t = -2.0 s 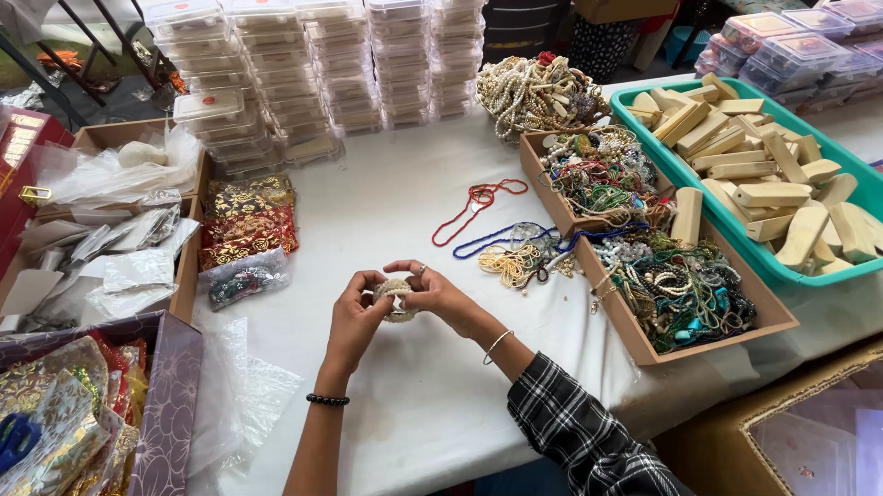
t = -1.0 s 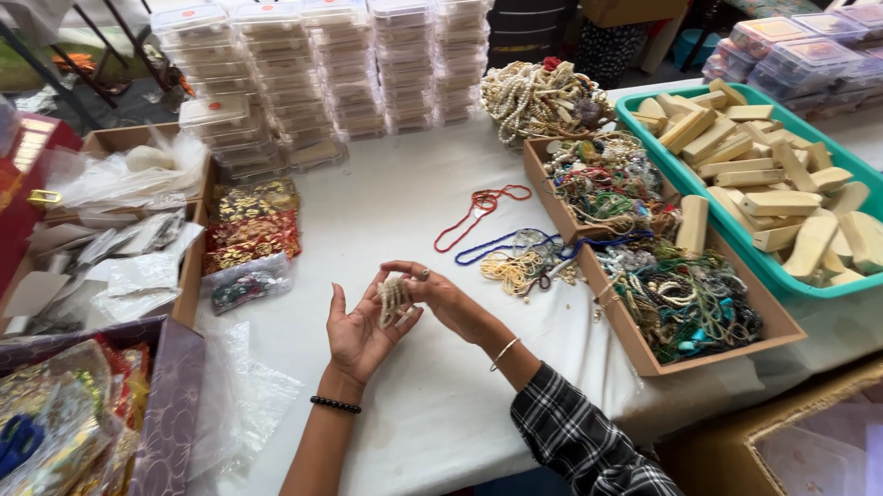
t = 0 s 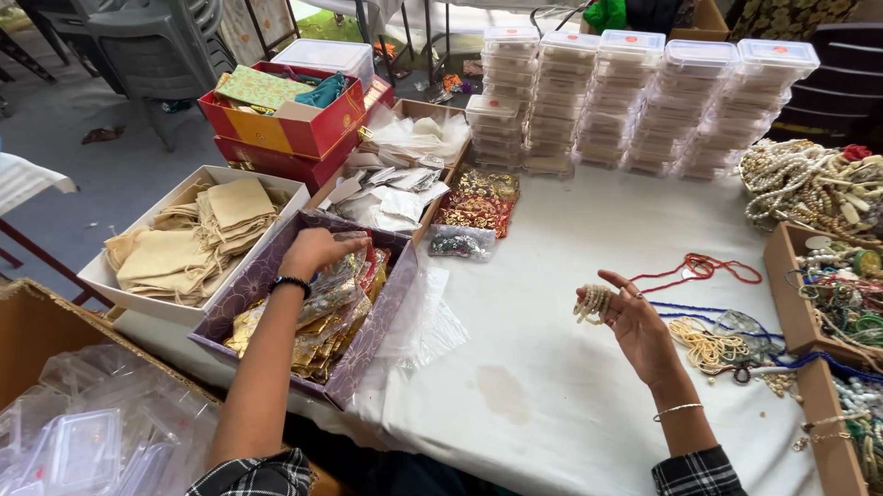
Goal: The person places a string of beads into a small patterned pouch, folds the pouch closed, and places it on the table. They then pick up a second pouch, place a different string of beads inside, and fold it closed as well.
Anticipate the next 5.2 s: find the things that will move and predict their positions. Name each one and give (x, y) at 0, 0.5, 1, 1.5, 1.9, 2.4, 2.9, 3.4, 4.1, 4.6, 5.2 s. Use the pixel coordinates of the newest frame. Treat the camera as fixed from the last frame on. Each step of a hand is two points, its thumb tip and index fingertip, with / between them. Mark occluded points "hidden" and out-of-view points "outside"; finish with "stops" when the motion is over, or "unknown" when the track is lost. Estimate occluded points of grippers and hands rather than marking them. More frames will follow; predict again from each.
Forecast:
white pearl bead string: (593, 303) (599, 301) (601, 302) (620, 292) (637, 290) (636, 296) (626, 301) (613, 304) (586, 312) (577, 315) (585, 317)
white and gold patterned pouch: (331, 282) (322, 280) (355, 289) (587, 336) (564, 315) (564, 287) (557, 278) (551, 296) (545, 289) stops
left hand: (368, 243)/(328, 264) (344, 257)/(332, 265) (395, 220)/(395, 222) (557, 271)/(554, 269) (509, 277)/(521, 271) (514, 271)/(522, 246) (574, 332)/(566, 318) (576, 321)/(573, 331) (566, 305)/(561, 308) (565, 303)/(559, 304) (570, 303)/(566, 302)
right hand: (624, 293)/(600, 272) (625, 294)/(602, 271) (628, 296)/(605, 272) (653, 289)/(629, 264) (670, 287)/(652, 261) (662, 293)/(642, 268) (655, 295)/(631, 272) (643, 301)/(614, 272) (592, 329)/(583, 296) (583, 325)/(580, 293) (616, 317)/(611, 292)

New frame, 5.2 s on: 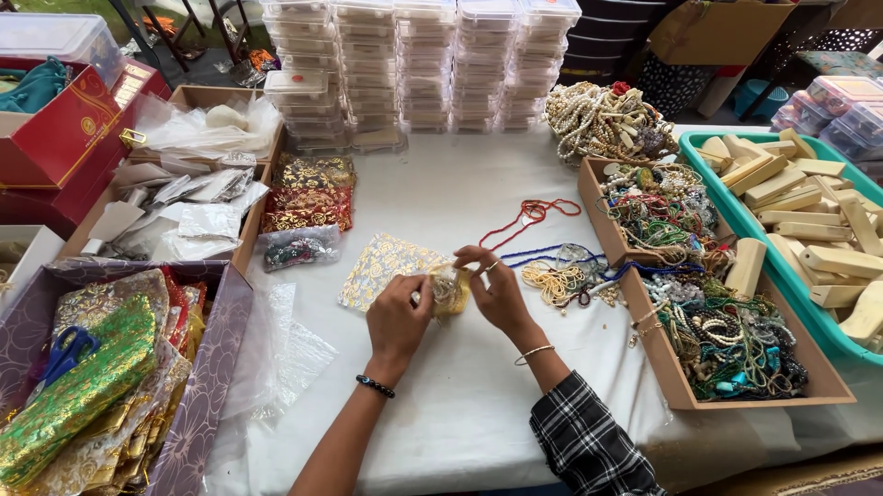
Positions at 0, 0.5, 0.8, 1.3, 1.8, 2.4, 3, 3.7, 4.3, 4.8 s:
white and gold patterned pouch: (392, 271) (405, 276) (420, 274) (412, 285) (456, 294) (444, 269) (456, 283) (449, 303) (459, 296) (459, 322)
left hand: (425, 280)/(423, 280) (443, 317)/(456, 297) (423, 273)/(428, 280) (380, 257)/(408, 254) (429, 273)/(450, 273) (454, 336)/(445, 287) (421, 279)/(430, 266) (416, 291)/(431, 292) (409, 272)/(420, 254) (416, 305)/(411, 319)
right hand: (469, 278)/(458, 257) (492, 281)/(487, 294) (467, 300)/(467, 257) (449, 307)/(442, 293) (486, 266)/(484, 265) (498, 257)/(490, 260) (482, 268)/(469, 264) (483, 281)/(481, 284) (504, 262)/(495, 263) (546, 287)/(522, 307)

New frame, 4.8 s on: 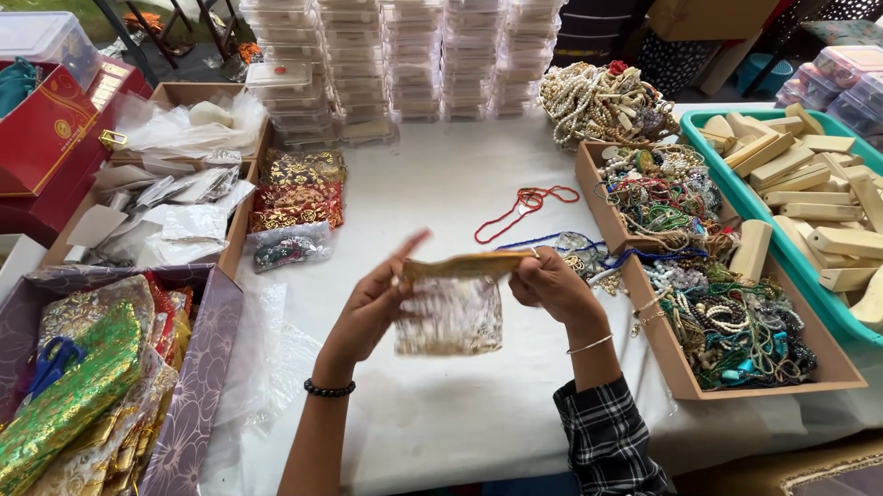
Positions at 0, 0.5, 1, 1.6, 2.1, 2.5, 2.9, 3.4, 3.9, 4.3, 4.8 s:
white and gold patterned pouch: (451, 303) (438, 251) (437, 256) (443, 248) (447, 262) (448, 257) (449, 254) (454, 268) (475, 270) (462, 268) (440, 259)
left hand: (407, 287)/(403, 301) (406, 291)/(409, 279) (407, 280)/(399, 270) (417, 293)/(417, 279) (414, 273)/(406, 258) (425, 285)/(421, 263) (416, 268)/(418, 258) (417, 260)/(409, 251) (449, 285)/(456, 266) (454, 286)/(461, 284) (420, 263)/(418, 258)
right hand: (537, 266)/(515, 287) (484, 273)/(472, 274) (472, 264)/(475, 256) (481, 278)/(479, 267) (481, 260)/(486, 250) (478, 276)/(474, 252) (480, 260)/(480, 251) (481, 254)/(487, 254) (500, 247)/(491, 252) (483, 247)/(480, 249) (480, 249)/(496, 258)

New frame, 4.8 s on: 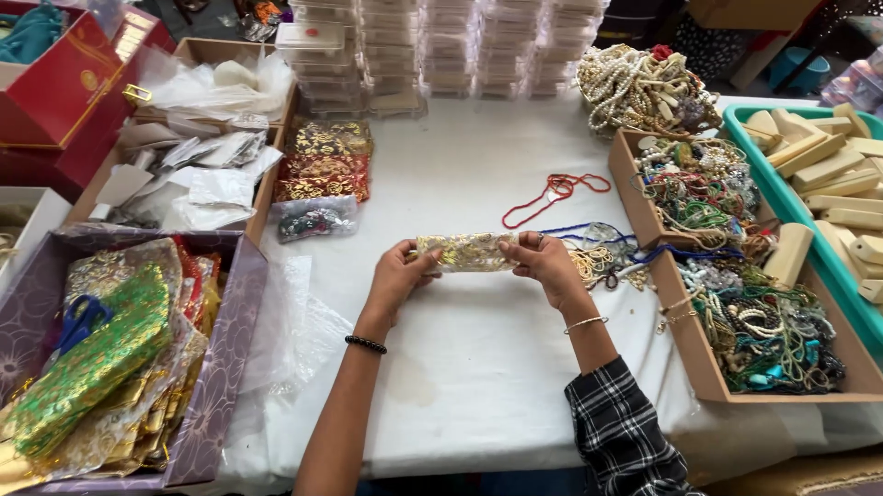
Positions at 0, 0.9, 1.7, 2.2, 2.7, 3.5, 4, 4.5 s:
white and gold patterned pouch: (466, 252) (295, 231) (301, 230) stops
green and gold patterned pouch: (99, 351) (99, 351) (118, 350) (323, 264) (432, 248) (446, 243) stops
left hand: (440, 253)/(437, 247) (317, 246)/(322, 234) (350, 234)/(349, 236) (347, 244)/(349, 228) (390, 235)/(376, 233) outside outside (88, 296)/(82, 303)
right hand: (502, 243)/(517, 253) (347, 217)/(353, 208) (183, 298)/(154, 289) (339, 217)/(332, 201) (455, 265)/(463, 243) (446, 255)/(465, 232) (441, 260)/(458, 241) (441, 262)/(456, 243)

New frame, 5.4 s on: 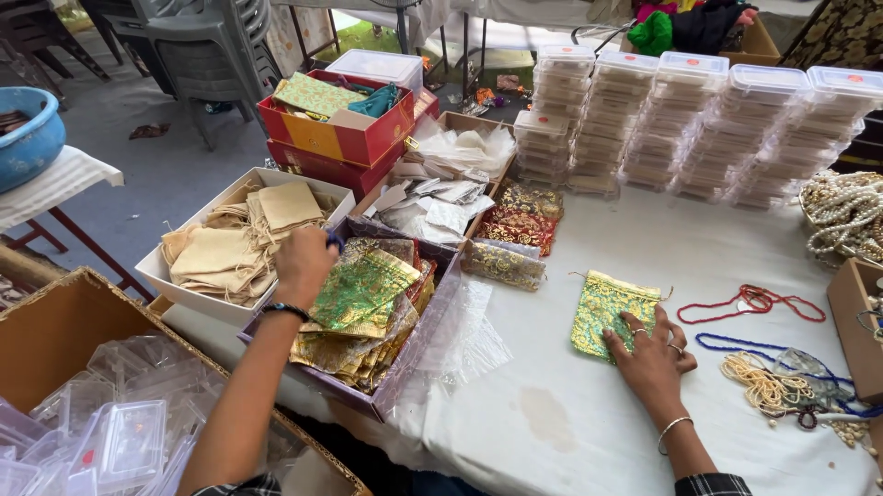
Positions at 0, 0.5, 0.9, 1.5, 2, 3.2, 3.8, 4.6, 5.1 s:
green and gold patterned pouch: (614, 314) (614, 314) (610, 325) (616, 329) (619, 344) (636, 333) (625, 349) (713, 327) (713, 327)
tan bead string: (767, 383) (767, 383) (767, 383) (767, 383) (767, 383) (767, 383) (745, 376) (689, 334) (608, 331)
blue-handled scissors: (333, 244) (364, 264) (391, 282) stops
left hand: (336, 253)/(325, 249) (426, 232)/(427, 238) (619, 335)/(598, 320) (598, 314)/(573, 298) (578, 305)/(556, 304) (572, 338)/(540, 318) (558, 318)/(560, 304) (614, 317)/(642, 343) (601, 314)/(628, 326)
right hand: (604, 335)/(621, 320) (609, 336)/(625, 321) (635, 322)/(641, 317) (664, 316)/(672, 309) (662, 331)/(670, 323) (659, 338)/(665, 329) (767, 357)/(761, 345) (693, 334)/(686, 323) (713, 333)/(707, 321)

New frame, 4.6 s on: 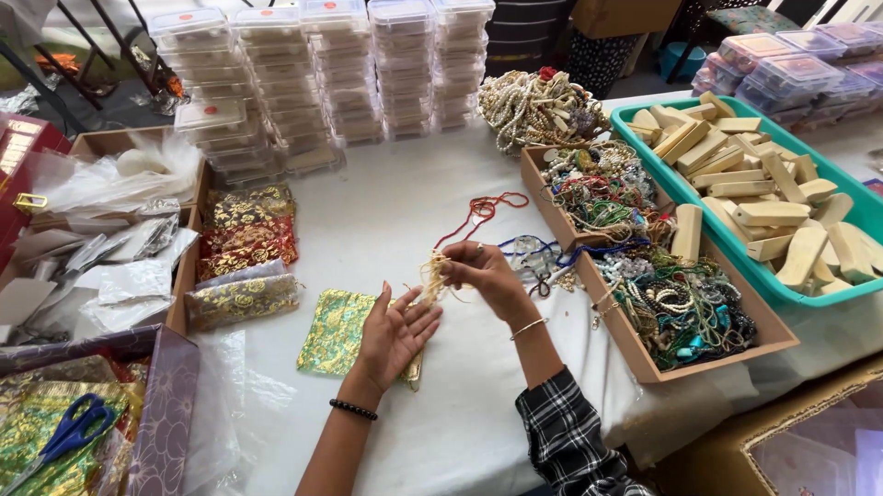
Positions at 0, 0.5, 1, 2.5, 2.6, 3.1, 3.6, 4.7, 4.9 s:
tan bead string: (435, 276) (380, 306) (383, 306) (356, 301) (353, 301) (355, 308) (354, 309) (345, 317) (349, 316)
grey-green bead string: (527, 252) (527, 252) (454, 288) (516, 266) stops
left hand: (385, 285)/(422, 289) (376, 286)/(402, 284) (373, 282)/(402, 276) (343, 275)/(364, 272) (340, 275)/(359, 275) (344, 278)/(357, 287) (343, 280)/(356, 289) (341, 286)/(346, 305) (342, 285)/(344, 307)
right hand: (447, 265)/(439, 258) (462, 253)/(455, 245) (459, 289)/(460, 283) (464, 259)/(461, 256) (465, 256)/(461, 251) (403, 313)/(395, 304) stops

